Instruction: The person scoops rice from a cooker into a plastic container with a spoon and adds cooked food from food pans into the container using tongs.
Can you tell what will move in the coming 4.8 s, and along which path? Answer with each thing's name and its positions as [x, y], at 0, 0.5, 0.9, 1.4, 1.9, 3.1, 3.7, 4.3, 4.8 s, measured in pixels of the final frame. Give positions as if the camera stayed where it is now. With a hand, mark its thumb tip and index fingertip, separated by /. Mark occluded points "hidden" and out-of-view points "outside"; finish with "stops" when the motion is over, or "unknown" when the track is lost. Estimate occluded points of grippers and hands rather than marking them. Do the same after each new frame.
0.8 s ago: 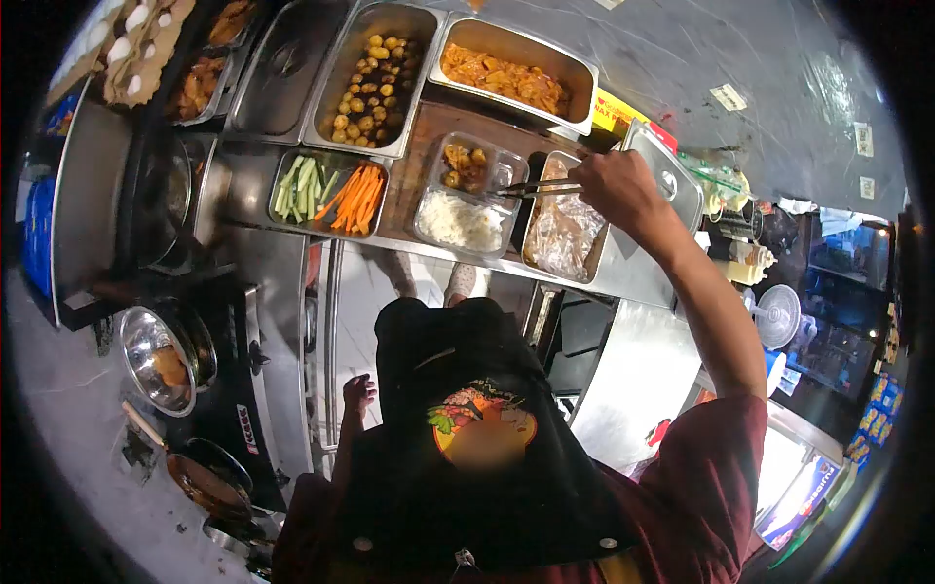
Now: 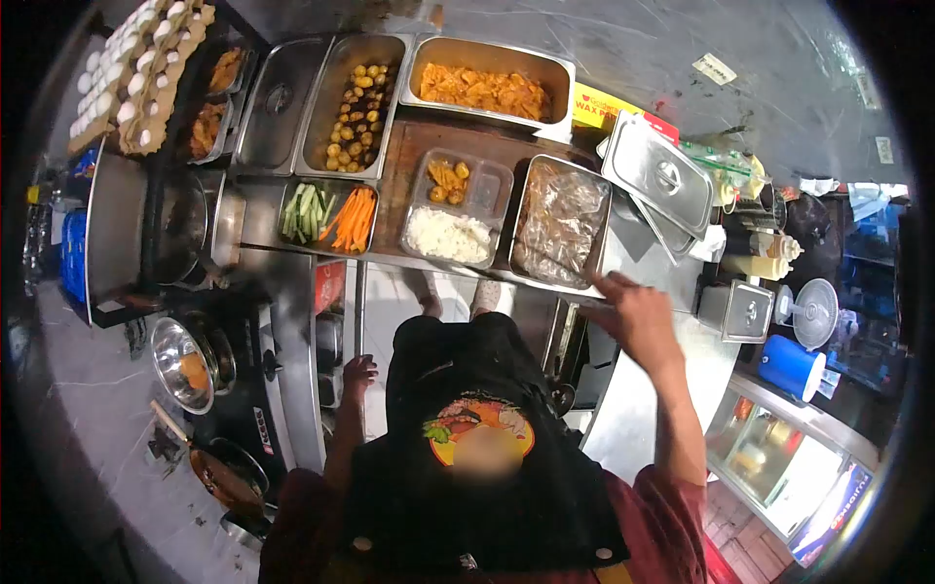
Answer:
metal tongs with black tips: [538, 280] [593, 306] [641, 310] [634, 297] [656, 219] [689, 313] [705, 282] [686, 184] [381, 78]
rectangular steel pan lid: [662, 175] [662, 175] [662, 175] [662, 175] [662, 175] [493, 80] stops
rectangular steel pan lid: [660, 232] [660, 232] [660, 232] [660, 232] [660, 232] [660, 232] [648, 186] [400, 97] [356, 119]
left hand: [364, 350]/[377, 350] [438, 303]/[436, 299] [520, 260]/[525, 271] [515, 271]/[526, 281] [541, 270]/[528, 301] [494, 85]/[504, 75] [665, 198]/[664, 196] [417, 104]/[420, 101] [369, 98]/[363, 94]
right hand: [597, 310]/[597, 275] [620, 353]/[633, 324] [629, 354]/[637, 344] [634, 341]/[640, 331] [648, 277]/[657, 267] [663, 346]/[661, 347] [683, 317]/[683, 316] [690, 249]/[697, 229] [439, 126]/[450, 97]

